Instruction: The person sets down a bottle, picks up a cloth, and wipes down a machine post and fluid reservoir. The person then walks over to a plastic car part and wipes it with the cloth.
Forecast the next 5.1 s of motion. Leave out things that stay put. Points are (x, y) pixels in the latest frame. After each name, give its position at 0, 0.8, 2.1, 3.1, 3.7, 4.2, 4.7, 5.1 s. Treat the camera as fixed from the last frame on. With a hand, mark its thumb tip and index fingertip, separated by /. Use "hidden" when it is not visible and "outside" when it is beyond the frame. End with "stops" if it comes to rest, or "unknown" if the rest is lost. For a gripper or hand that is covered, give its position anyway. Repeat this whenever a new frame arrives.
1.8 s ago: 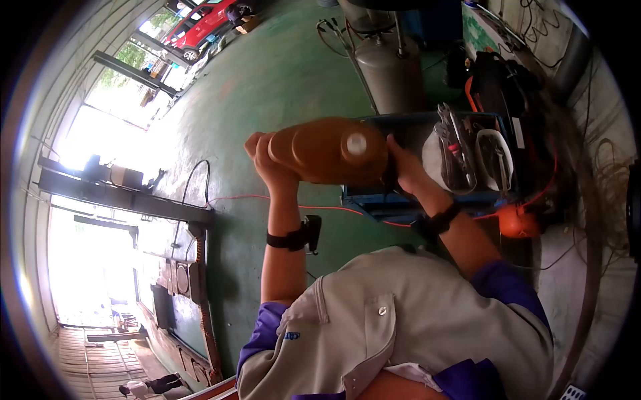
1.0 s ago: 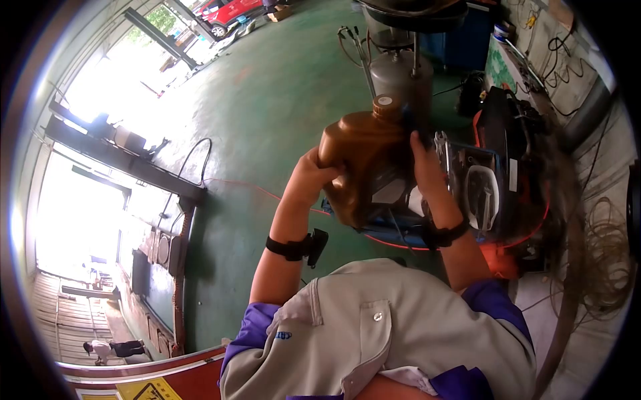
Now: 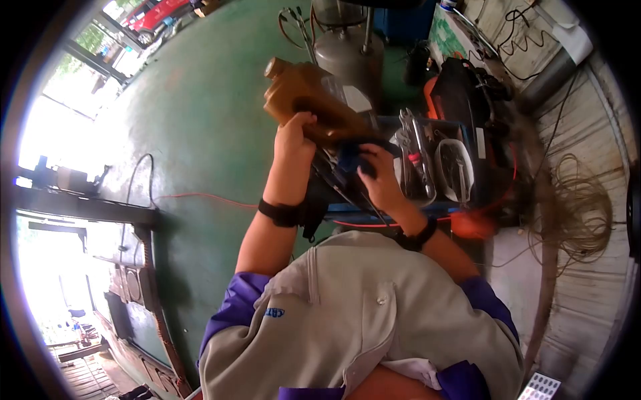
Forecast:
amber plastic oil bottle: (316, 103) (334, 115) (356, 131) (355, 134) (355, 134) (355, 134) hidden hidden
dark gray and blue cloth: (353, 160) (350, 152) (383, 157) (262, 212) (202, 263) (176, 280) (91, 255) (87, 259)
left hand: (308, 113)/(303, 108) (333, 124)/(328, 114) (361, 167)/(355, 161) (277, 241)/(257, 214) (181, 289)/(185, 283) (160, 300)/(162, 292) (117, 276)/(112, 270) (96, 273)/(91, 272)
right hand: (360, 172)/(360, 157) (358, 162)/(356, 144) (399, 142)/(395, 140) (282, 238)/(269, 219) (206, 214)/(210, 223) (167, 245)/(173, 252) (84, 255)/(82, 261) (79, 241)/(79, 245)

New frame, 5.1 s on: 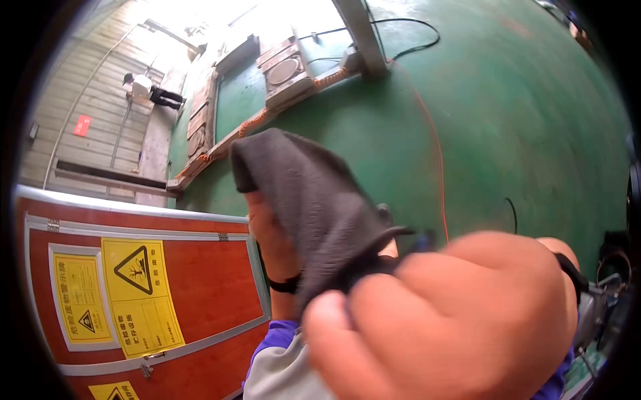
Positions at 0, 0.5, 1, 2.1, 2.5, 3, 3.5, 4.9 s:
dark gray and blue cloth: (316, 210) (296, 71) (313, 44) outside outside outside outside outside
left hand: (288, 181)/(274, 145) (253, 91)/(262, 86) (253, 64)/(266, 61) outside outside outside outside outside
right hand: (409, 333)/(387, 315) (360, 10)/(367, 21) (355, 2)/outside outside outside outside outside outside

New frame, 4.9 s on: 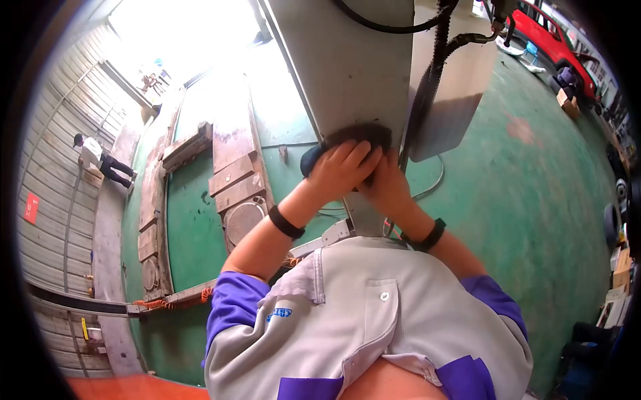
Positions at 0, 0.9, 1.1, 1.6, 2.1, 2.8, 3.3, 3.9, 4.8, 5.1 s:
dark gray and blue cloth: (353, 140) (364, 139) (368, 165) (364, 155) (361, 83) (370, 162) (368, 87) (374, 189) (374, 183) (372, 196)
left hand: (362, 166)/(381, 150) (373, 159)/(385, 143) (370, 185)/(384, 171) (366, 180)/(383, 166) (358, 102)/(370, 87) (368, 186)/(377, 172) (368, 118)/(374, 91) (365, 208)/(378, 195) (373, 204)/(380, 191) (373, 214)/(378, 201)
right hand: (361, 175)/(375, 149) (368, 172)/(377, 145) (369, 189)/(376, 176) (366, 187)/(382, 162) (355, 128)/(371, 86) (367, 193)/(365, 173) (356, 128)/(355, 101) (358, 203)/(369, 193) (351, 201)/(366, 190) (359, 208)/(366, 203)

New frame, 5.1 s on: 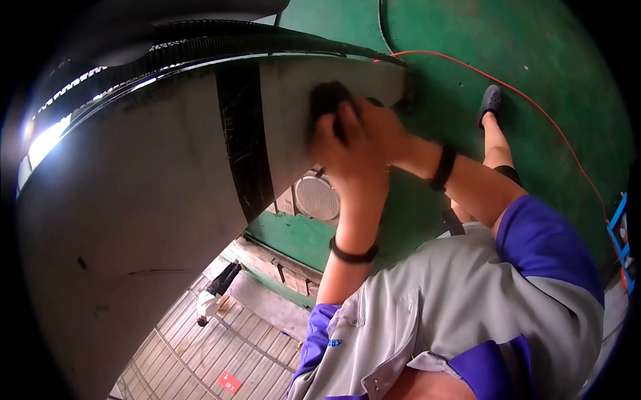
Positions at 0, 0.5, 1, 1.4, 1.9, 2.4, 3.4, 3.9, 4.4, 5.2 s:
dark gray and blue cloth: (332, 105) (342, 94) (347, 92) (345, 101) (348, 91) (351, 96) (367, 92) (376, 105) (185, 265) (436, 90)
left hand: (363, 129)/(344, 109) (359, 118)/(348, 99) (362, 120)/(358, 96) (360, 133)/(356, 109) (361, 128)/(359, 103) (360, 135)/(359, 111) (379, 123)/(376, 103) (379, 120)/(375, 109) (230, 326)/(185, 324) (352, 100)/(364, 78)
right hand: (344, 134)/(342, 114) (353, 133)/(345, 113) (351, 135)/(347, 114) (352, 138)/(346, 119) (359, 130)/(347, 111) (368, 128)/(351, 97) (370, 124)/(368, 112) (381, 136)/(377, 105) (244, 257)/(170, 250) (473, 65)/(446, 43)

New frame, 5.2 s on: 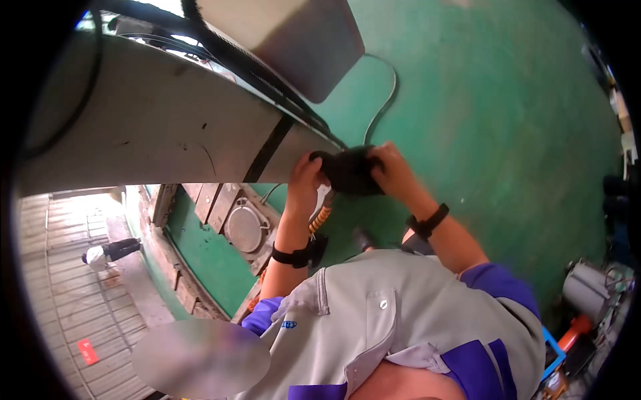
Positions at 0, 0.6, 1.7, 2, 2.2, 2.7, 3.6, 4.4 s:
dark gray and blue cloth: (351, 170) (401, 102) (395, 38) (379, 29) (372, 16) outside outside (354, 21)
left hand: (317, 157)/(326, 153) (372, 124)/(360, 123) (412, 59)/(374, 20) (388, 46)/(352, 16) (377, 26)/(344, 7) outside outside (372, 43)/(372, 15)
right hand: (378, 168)/(368, 154) (419, 75)/(407, 67) (397, 25)/(385, 27) (371, 9)/(360, 8) outside outside outside (365, 36)/(342, 20)

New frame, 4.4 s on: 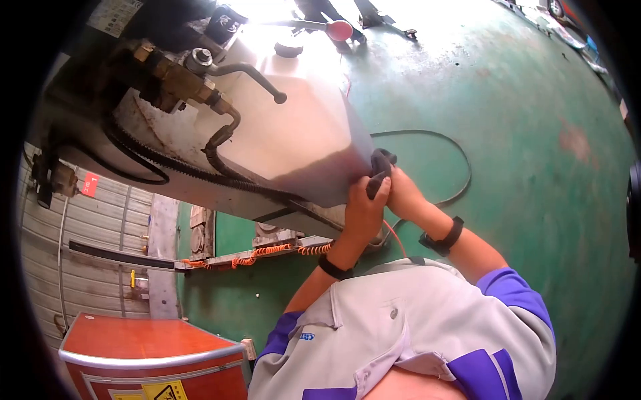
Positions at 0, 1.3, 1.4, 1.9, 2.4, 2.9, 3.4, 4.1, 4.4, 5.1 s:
dark gray and blue cloth: (380, 171) (300, 171) (291, 171) (353, 205) (431, 182) (596, 220) (629, 205) hidden hidden hidden
left hand: (377, 200)/(388, 180) (313, 198)/(284, 183) (303, 195)/(273, 181) (360, 224)/(346, 204) (428, 203)/(421, 179) (583, 207)/(590, 192) (626, 185)/(628, 184) unknown
right hand: (378, 189)/(378, 159) (307, 179)/(281, 166) (296, 178)/(273, 163) (343, 209)/(351, 199) (435, 189)/(432, 173) (600, 233)/(612, 223) unknown

